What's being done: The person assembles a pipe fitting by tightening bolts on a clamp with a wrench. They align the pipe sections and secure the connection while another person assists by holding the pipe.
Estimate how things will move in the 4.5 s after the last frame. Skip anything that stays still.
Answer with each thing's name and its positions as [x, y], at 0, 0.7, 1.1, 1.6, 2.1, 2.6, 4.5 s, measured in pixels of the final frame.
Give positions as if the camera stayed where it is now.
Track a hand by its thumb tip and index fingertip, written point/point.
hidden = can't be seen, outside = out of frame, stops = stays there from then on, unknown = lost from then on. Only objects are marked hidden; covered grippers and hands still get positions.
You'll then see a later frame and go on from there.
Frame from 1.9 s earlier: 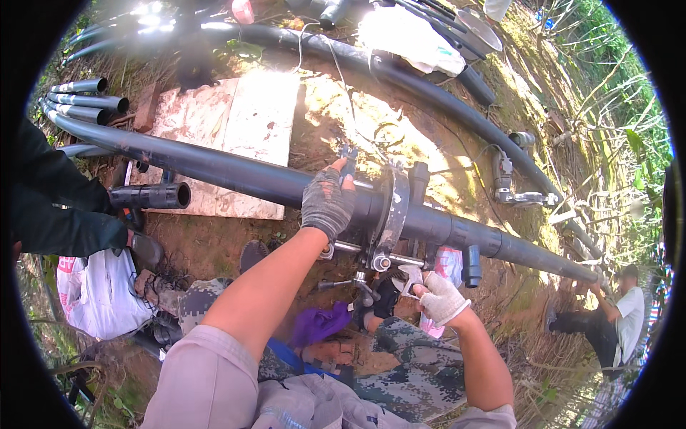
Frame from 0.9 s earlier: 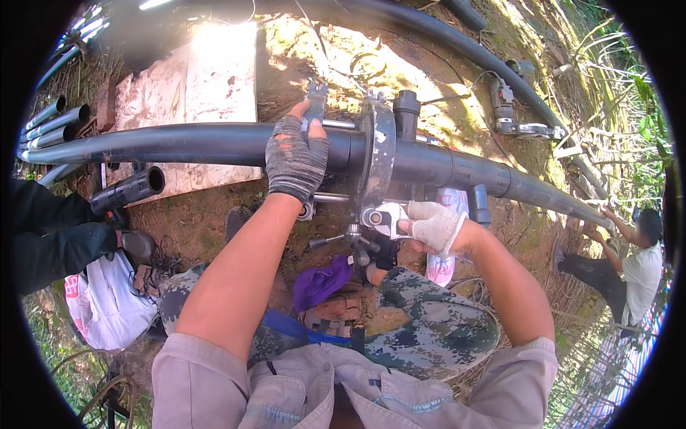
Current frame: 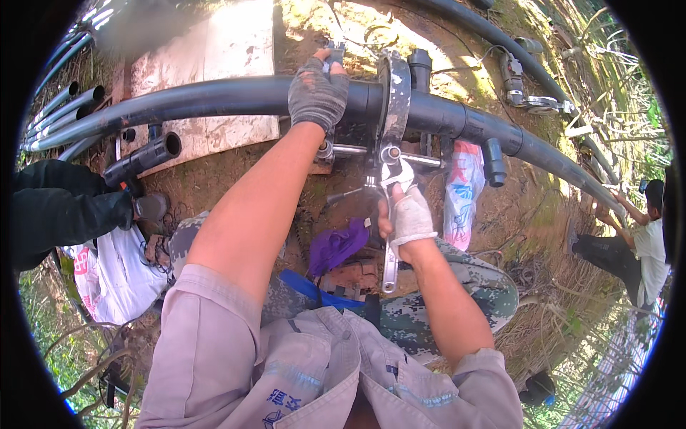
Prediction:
silver adjustable wrench: [392, 220] [368, 207] [421, 211] [369, 210] [426, 204] [362, 214] [372, 215]
right hand: [398, 184]/[391, 192] [388, 171]/[374, 183] [411, 175]/[408, 183] [389, 170]/[372, 183] [408, 170]/[405, 181] [383, 178]/[366, 189] [392, 184]/[374, 202]

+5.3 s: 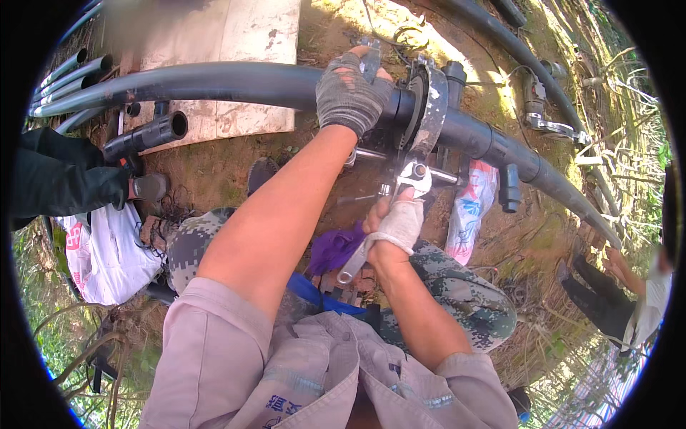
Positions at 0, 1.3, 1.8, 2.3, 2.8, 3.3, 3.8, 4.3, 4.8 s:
silver adjustable wrench: [384, 221] [407, 227] [433, 233] [435, 221] [382, 220] [426, 237] [458, 215] [436, 224] [419, 228]
left hand: [381, 73]/[363, 53] [381, 73]/[363, 51] [376, 75]/[358, 51] [377, 74]/[358, 51] [383, 77]/[379, 56] [394, 102]/[390, 93] [374, 81]/[380, 62] [368, 81]/[375, 60] [365, 80]/[374, 61]
right hand: [411, 186]/[386, 205] [410, 199]/[398, 206] [427, 204]/[417, 217] [427, 204]/[419, 213] [393, 198]/[379, 200] [426, 215]/[413, 224] [443, 198]/[437, 211] [423, 203]/[417, 215] [406, 215]/[404, 213]

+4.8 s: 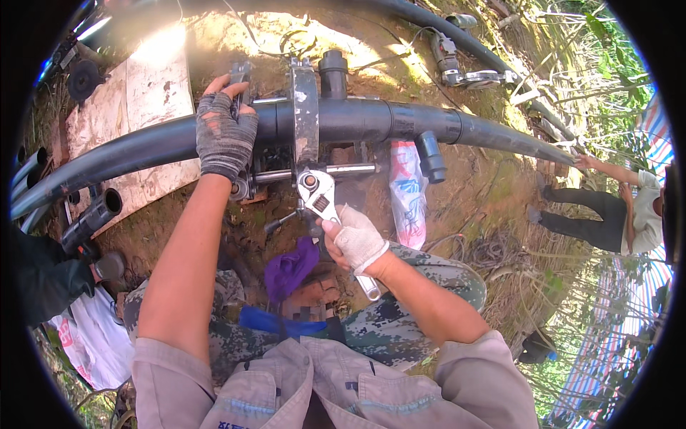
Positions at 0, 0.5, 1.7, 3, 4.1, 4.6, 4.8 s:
silver adjustable wrench: [340, 233] [320, 252] [348, 227] [369, 203] [360, 224] [324, 247] [339, 274]
left hand: [241, 108]/[244, 85] [239, 109]/[242, 84] [254, 106]/[254, 84] [273, 103]/[264, 83] [281, 90]/[278, 80] [263, 104]/[255, 76] [237, 116]/[224, 104]
right hand: [321, 224]/[320, 223] [312, 230]/[304, 238] [337, 220]/[333, 223] [367, 206]/[362, 204] [354, 209]/[346, 208] [312, 237]/[317, 243] [324, 272]/[329, 270]

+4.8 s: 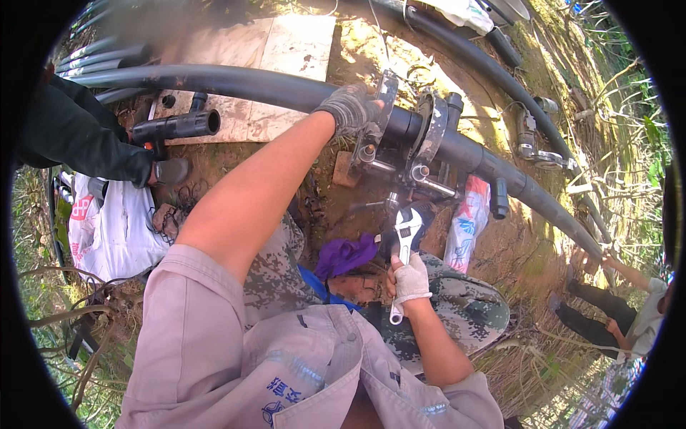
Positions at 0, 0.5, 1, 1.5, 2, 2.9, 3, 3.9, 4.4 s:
silver adjustable wrench: [403, 262] [465, 231] [427, 226] [384, 209] [370, 212] [395, 206] [381, 206] [386, 206] [359, 217]
left hand: [384, 105]/[371, 94] [376, 101]/[371, 105] [391, 103]/[375, 81] [397, 97]/[377, 74] [397, 98]/[388, 74] [400, 99]/[394, 83] stops
right hand: [393, 255]/[396, 255] [457, 227]/[455, 225] [430, 199]/[420, 204] [377, 182]/[375, 195] [365, 182]/[362, 191] [380, 182]/[379, 194] [372, 182]/[365, 192] [373, 179]/[365, 194] [361, 192]/[350, 201]

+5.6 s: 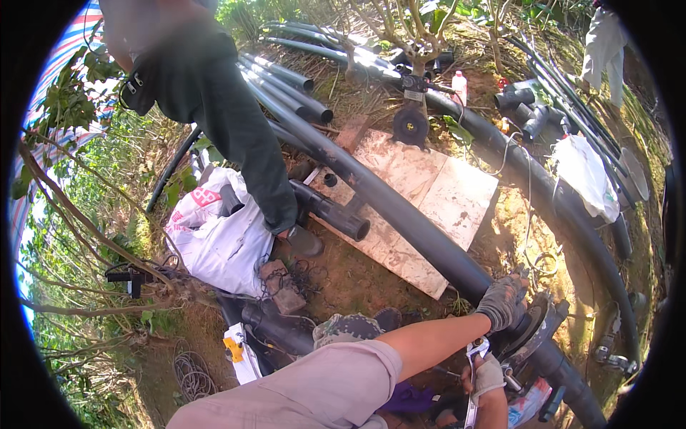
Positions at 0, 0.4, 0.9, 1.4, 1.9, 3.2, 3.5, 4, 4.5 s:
silver adjustable wrench: [474, 386] [475, 376] [463, 382] [444, 385] [570, 409] hidden hidden hidden [562, 398]
left hand: [521, 298]/[522, 283] [521, 300]/[522, 285] [521, 300]/[522, 285] [512, 308]/[523, 280] [466, 136]/[434, 91] [190, 207]/[187, 209] [144, 169]/[118, 159] [90, 154]/[71, 166] [115, 169]/[91, 172]
right hand: [478, 356]/[474, 355] [475, 349]/[472, 347] [464, 368]/[462, 370] [446, 372]/[443, 377] [558, 412]/[565, 401] [571, 394]/[564, 399] [573, 406]/[567, 403] [569, 390]/[563, 393] [564, 391]/[556, 397]

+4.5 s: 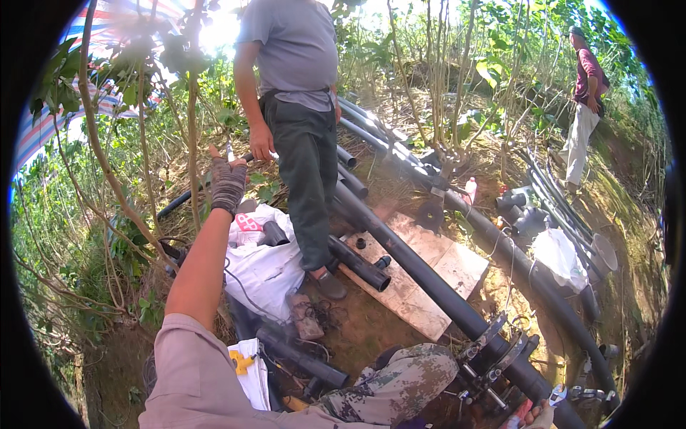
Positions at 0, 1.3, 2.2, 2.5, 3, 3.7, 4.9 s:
left hand: [241, 161]/[207, 148] [242, 120]/[233, 90] [436, 367]/[441, 351] [438, 368]/[443, 352] [442, 368]/[446, 354] [443, 369]/[446, 356] [405, 161]/[384, 154]
right hand: [544, 404]/[539, 409] [549, 387]/[542, 389] [543, 398]/[539, 398] [539, 401]/[536, 398] [540, 400]/[537, 393] [540, 404]/[537, 397] [546, 396]/[533, 399]

